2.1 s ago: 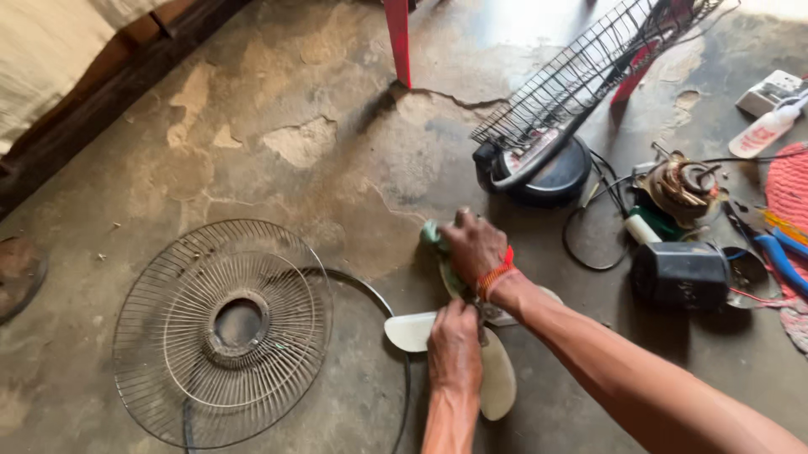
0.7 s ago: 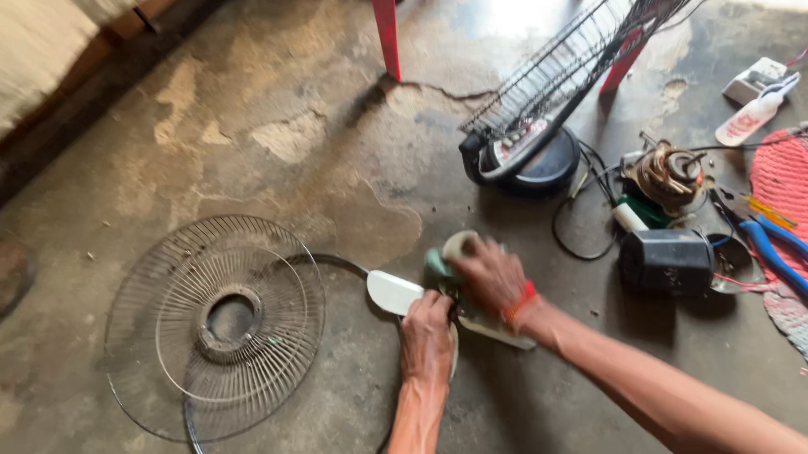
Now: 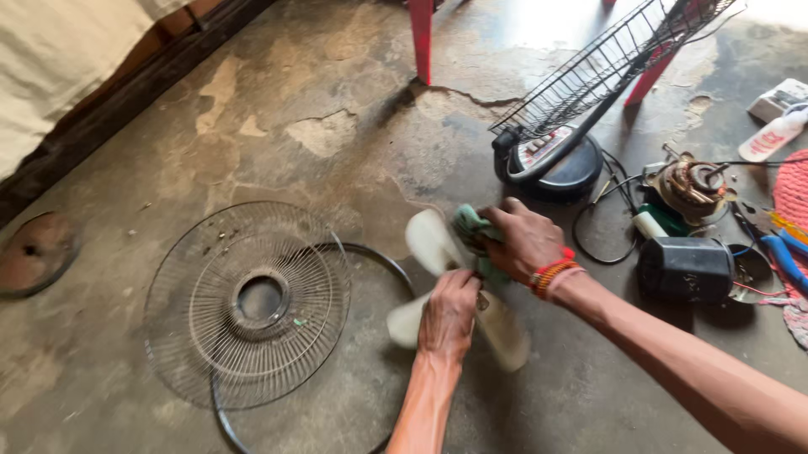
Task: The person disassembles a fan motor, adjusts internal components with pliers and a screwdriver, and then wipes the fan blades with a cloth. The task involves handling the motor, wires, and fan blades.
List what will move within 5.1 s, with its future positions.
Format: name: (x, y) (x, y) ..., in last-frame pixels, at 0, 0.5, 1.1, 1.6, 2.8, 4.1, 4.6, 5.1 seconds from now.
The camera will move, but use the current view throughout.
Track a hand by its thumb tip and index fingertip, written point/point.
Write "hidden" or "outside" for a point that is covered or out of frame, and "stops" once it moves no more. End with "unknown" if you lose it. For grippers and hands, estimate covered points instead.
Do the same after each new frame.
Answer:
white four-blade fan propeller: (465, 291) (472, 302) (472, 306) (474, 301) (491, 293) (492, 286) (484, 290) (495, 301)
green cleaning cloth: (476, 232) (459, 278) (455, 280) (507, 217) (604, 339) (478, 243) (451, 229) (431, 234)
left hand: (471, 303)/(479, 284) (464, 306)/(472, 292) (468, 309)/(470, 289) (469, 305)/(469, 299) (484, 291)/(494, 278) (463, 251)/(458, 232) (445, 243)/(432, 230) (424, 234)/(416, 229)
right hand: (489, 243)/(483, 217) (477, 273)/(453, 260) (478, 248)/(466, 237) (522, 233)/(510, 211) (636, 357)/(593, 314) (493, 294)/(496, 290) stops

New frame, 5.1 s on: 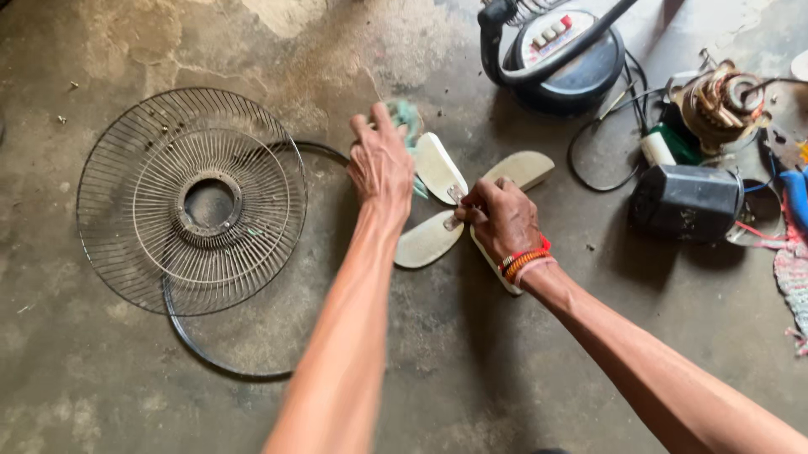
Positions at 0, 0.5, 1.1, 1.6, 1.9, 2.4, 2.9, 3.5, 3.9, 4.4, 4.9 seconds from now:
white four-blade fan propeller: (462, 209) (466, 188) (454, 213) (456, 199) (456, 200) (445, 200) (445, 197) (446, 206) (450, 202) stops
green cleaning cloth: (403, 130) (412, 215) (442, 204) (433, 148) (439, 178) (427, 153) (416, 118) (418, 94) (430, 158) (406, 103) (440, 178)
left hand: (395, 129)/(386, 122) (407, 232)/(398, 215) (435, 211)/(427, 188) (424, 158)/(418, 129) (431, 186)/(426, 159) (427, 164)/(415, 126) (412, 133)/(396, 108) (409, 101)/(397, 85) (415, 148)/(408, 134) (391, 114)/(385, 81) (439, 167)/(420, 165)
right hand: (461, 205)/(470, 199) (464, 188)/(474, 184) (457, 202)/(473, 193) (452, 201)/(470, 192) (452, 199)/(466, 188) (450, 202)/(463, 192) (440, 205)/(462, 198) (462, 214)/(452, 198) (456, 209)/(454, 195) (461, 212)/(455, 201) (458, 207)/(464, 177)

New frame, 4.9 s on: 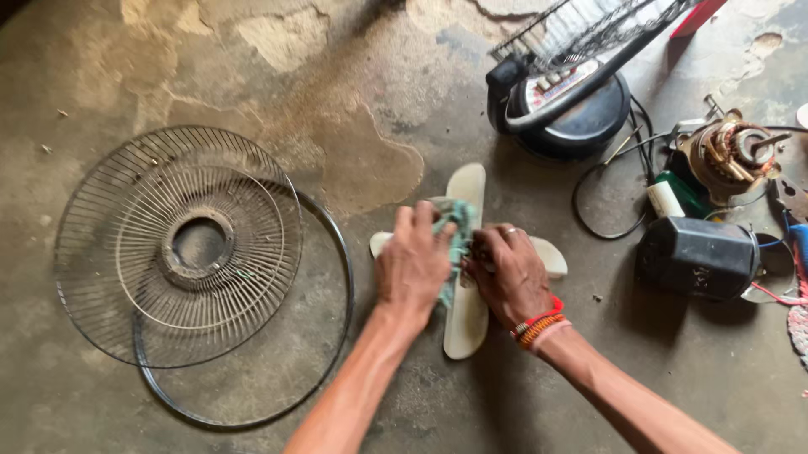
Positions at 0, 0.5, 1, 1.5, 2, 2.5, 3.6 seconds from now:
white four-blade fan propeller: (467, 259) (468, 254) (463, 262) (454, 242) (414, 255) (444, 258) (455, 260)
green cleaning cloth: (453, 235) (468, 213) (447, 188) (402, 243) (395, 239) (389, 238) (440, 188)
left hand: (453, 224)/(433, 220) (461, 216)/(457, 194) (436, 211)/(445, 184) (397, 223)/(379, 218) (391, 220)/(375, 218) (383, 228)/(368, 226) (425, 176)/(418, 176)
right hand: (470, 264)/(477, 235) (471, 262)/(477, 246) (474, 272)/(473, 256) (475, 249)/(472, 226) (457, 250)/(463, 236) (445, 262)/(445, 254) (471, 251)/(473, 227)

